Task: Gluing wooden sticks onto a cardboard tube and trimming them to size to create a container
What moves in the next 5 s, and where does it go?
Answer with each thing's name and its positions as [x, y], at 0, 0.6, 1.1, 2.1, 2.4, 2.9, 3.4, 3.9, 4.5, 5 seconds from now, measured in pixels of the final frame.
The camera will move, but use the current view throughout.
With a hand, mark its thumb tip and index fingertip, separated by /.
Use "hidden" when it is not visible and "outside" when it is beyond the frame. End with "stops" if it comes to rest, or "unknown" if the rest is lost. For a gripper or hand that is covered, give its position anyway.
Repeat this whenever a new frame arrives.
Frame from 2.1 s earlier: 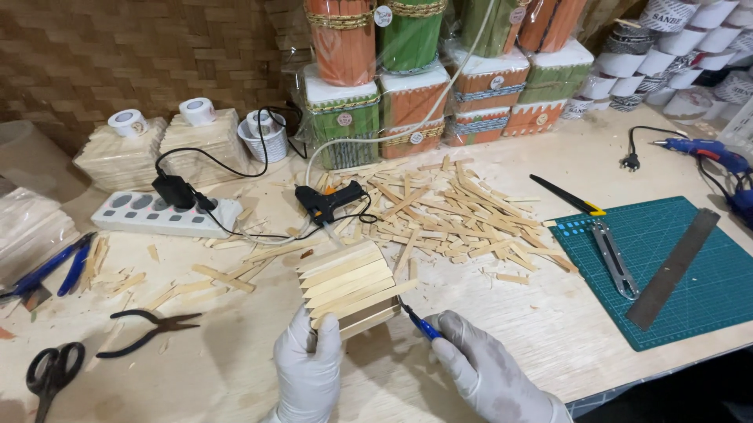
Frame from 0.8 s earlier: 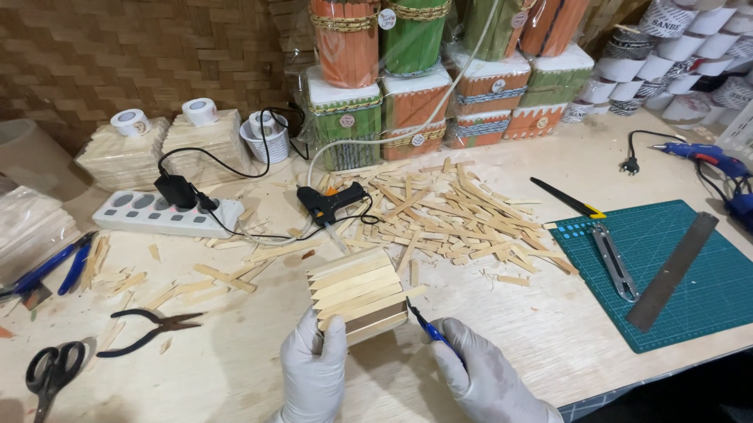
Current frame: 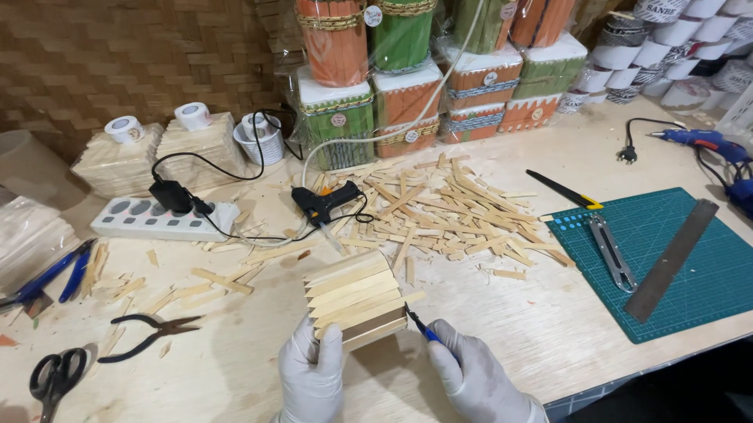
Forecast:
cardboard tube clad with wooden sticks: [355, 301] [353, 300] [362, 314] [350, 293] [369, 300] [320, 285] [320, 282] stops
blue-handled flush cutters: [427, 333] [429, 335] [439, 354] [463, 326] [453, 269] [498, 225] [498, 222] [498, 236] [511, 261] [516, 247]
flat wooden craft stick: [369, 313] [371, 320] [376, 342] [367, 310] [385, 311] [434, 242] [439, 243] [443, 259] [443, 271] [443, 276]
left hand: [335, 325]/[342, 301] [335, 335]/[334, 302] [347, 359]/[346, 327] [331, 325]/[329, 293] [351, 323]/[345, 337] [332, 290]/[317, 298] [408, 248]/[381, 193] [423, 248]/[423, 259] [417, 252]/[429, 263] [432, 250]/[449, 271]
right hand: [431, 346]/[434, 356] [433, 346]/[409, 332] [425, 358]/[435, 367] [448, 339]/[430, 314] [426, 300]/[423, 281] [466, 244]/[466, 233] [468, 240]/[471, 227] [463, 252]/[467, 237] [466, 267]/[471, 257] [468, 260]/[476, 248]

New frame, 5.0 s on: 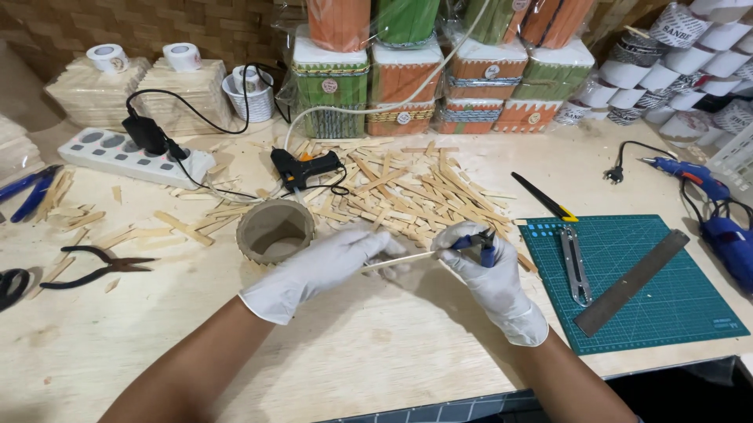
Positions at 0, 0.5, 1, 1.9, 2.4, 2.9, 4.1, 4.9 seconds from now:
blue-handled flush cutters: [478, 243] [468, 256] [436, 235] [425, 251] [428, 250] [431, 254] [429, 259] [433, 260]
flat wooden craft stick: [400, 260] [401, 281] [374, 230] [381, 241] [384, 243] [386, 245] [392, 250] [394, 251]
left hand: [392, 231]/[407, 255] [415, 270]/[427, 281] [378, 237]/[386, 234] [382, 246]/[389, 241] [387, 245]/[391, 255] [388, 249]/[397, 250] [394, 255]/[400, 250] [394, 255]/[398, 264]
right hand: [428, 248]/[439, 237] [426, 259]/[432, 246] [422, 248]/[421, 235] [412, 259]/[411, 232] [415, 258]/[413, 234] [417, 261]/[416, 237] [411, 264]/[426, 252] [411, 269]/[434, 264]

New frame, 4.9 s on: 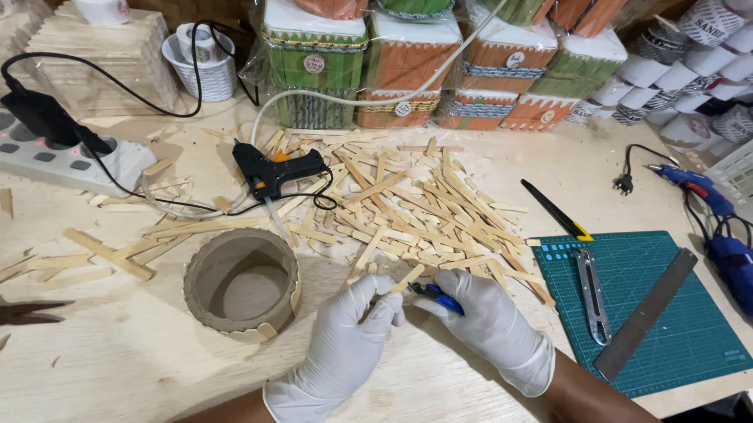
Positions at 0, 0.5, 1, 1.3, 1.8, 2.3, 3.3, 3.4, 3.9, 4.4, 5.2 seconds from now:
blue-handled flush cutters: [439, 296] [435, 284] [463, 260] [458, 271] [450, 272] [437, 337] [440, 287] [439, 289] [441, 296] [457, 292] [466, 304]
flat wooden craft stick: [395, 290] [389, 282] [405, 294] [408, 299] [405, 307] [392, 307] [383, 285] [384, 284] [376, 299] [396, 295] [391, 291]
left hand: [395, 297]/[400, 309] [387, 287]/[391, 300] [396, 304]/[404, 315] [407, 304]/[407, 313] [409, 309]/[407, 315] [404, 307]/[391, 321] [386, 284]/[399, 280] [386, 283]/[397, 284] [367, 273]/[385, 325] [393, 291]/[395, 297] [392, 294]/[397, 295]
right hand: [412, 305]/[440, 301] [419, 290]/[418, 257] [437, 281]/[434, 264] [435, 284]/[433, 294] [429, 283]/[431, 288] [406, 318]/[420, 298] [421, 293]/[424, 271] [420, 295]/[424, 274] [419, 291]/[419, 280] [432, 292]/[419, 285] [459, 312]/[445, 279]

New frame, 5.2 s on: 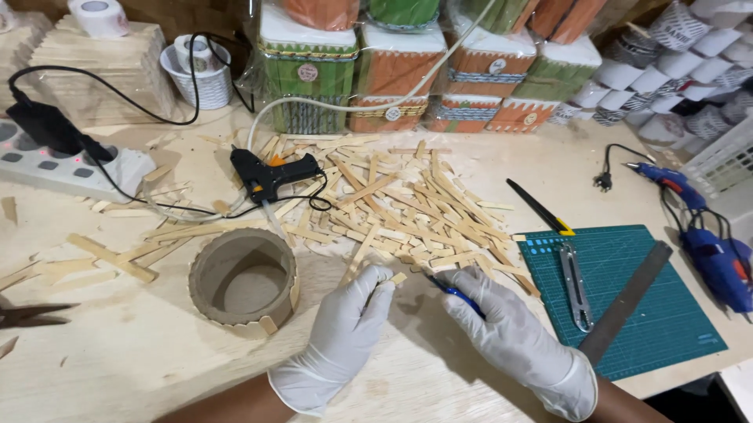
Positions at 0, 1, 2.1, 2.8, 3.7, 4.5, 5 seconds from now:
blue-handled flush cutters: [456, 295] [443, 310] [442, 303] [439, 307] [465, 287] [476, 271] [418, 253]
flat wooden craft stick: [386, 284] [389, 293] [389, 297] [391, 300] [393, 300] [417, 275] [360, 306]
left hand: [387, 287]/[391, 288] [390, 295]/[393, 297] [392, 296]/[398, 285] [390, 297]/[398, 290] [398, 295]/[397, 305] [401, 292]/[413, 259] [353, 292]/[362, 295]
right hand: [449, 302]/[436, 272] [437, 319]/[445, 320] [434, 317]/[444, 300] [428, 321]/[426, 288] [442, 299]/[438, 284] [452, 278]/[451, 286] [414, 261]/[423, 263]

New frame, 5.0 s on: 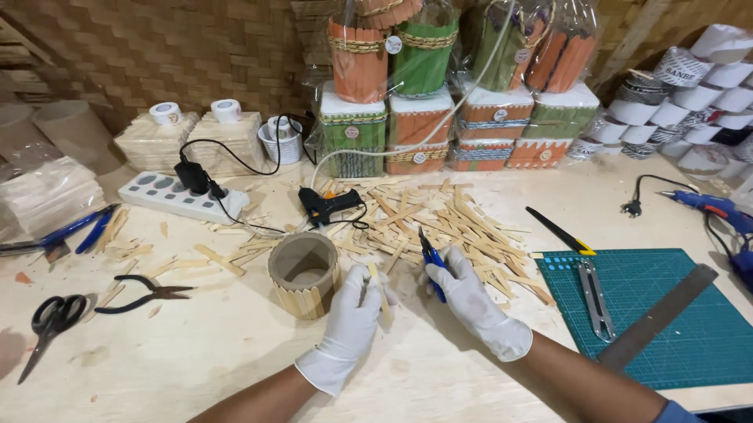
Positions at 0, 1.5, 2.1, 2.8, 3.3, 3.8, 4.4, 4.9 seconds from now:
blue-handled flush cutters: [432, 260] [414, 295] [414, 295] [411, 292] [416, 297] [420, 300] [421, 303] [429, 282]
left hand: [375, 282]/[382, 285] [385, 292]/[386, 289] [386, 289]/[389, 289] [389, 291]/[390, 295] [393, 291]/[393, 299] [394, 295]/[396, 292] [398, 299]/[393, 311] [392, 294]/[400, 299]
right hand: [428, 266]/[436, 269] [412, 303]/[407, 286] [408, 299]/[408, 294] [407, 297]/[399, 285] [407, 300]/[407, 287] [406, 306]/[412, 287] [407, 303]/[426, 309] [421, 287]/[418, 283]

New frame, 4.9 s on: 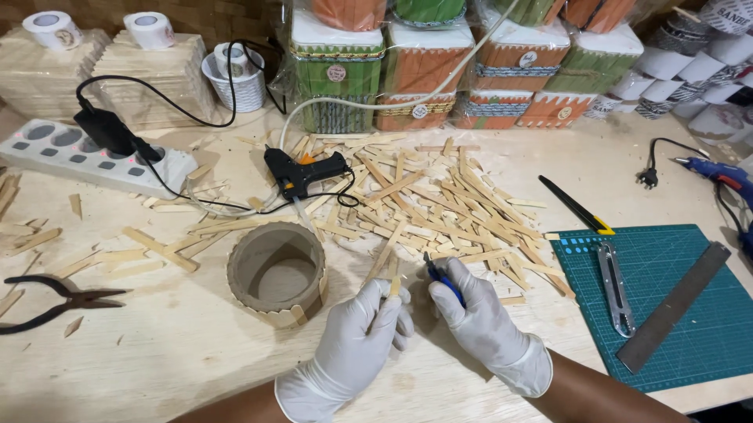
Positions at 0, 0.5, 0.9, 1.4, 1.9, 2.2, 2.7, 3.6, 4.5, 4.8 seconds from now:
blue-handled flush cutters: [442, 280] [430, 300] [429, 298] [429, 296] [433, 292] [427, 298] stops
flat wooden craft stick: [392, 296] [382, 286] [386, 287] [385, 287] [380, 280] [381, 281] [386, 288] stops
left hand: [398, 299]/[407, 303] [388, 288]/[384, 308] [395, 293]/[390, 306] [393, 293]/[391, 305] [385, 287]/[385, 299] [386, 287]/[384, 302] [392, 296]/[389, 309] [395, 298]/[386, 314] [395, 297]/[401, 306] [395, 297]/[401, 306]
right hand: [435, 289]/[426, 277] [421, 307]/[435, 296] [420, 306]/[434, 296] [420, 304]/[434, 295] [423, 300]/[439, 302] [419, 307]/[426, 300] [420, 309]/[434, 307] [419, 310]/[433, 306] [421, 313]/[435, 295] [420, 308]/[431, 302]

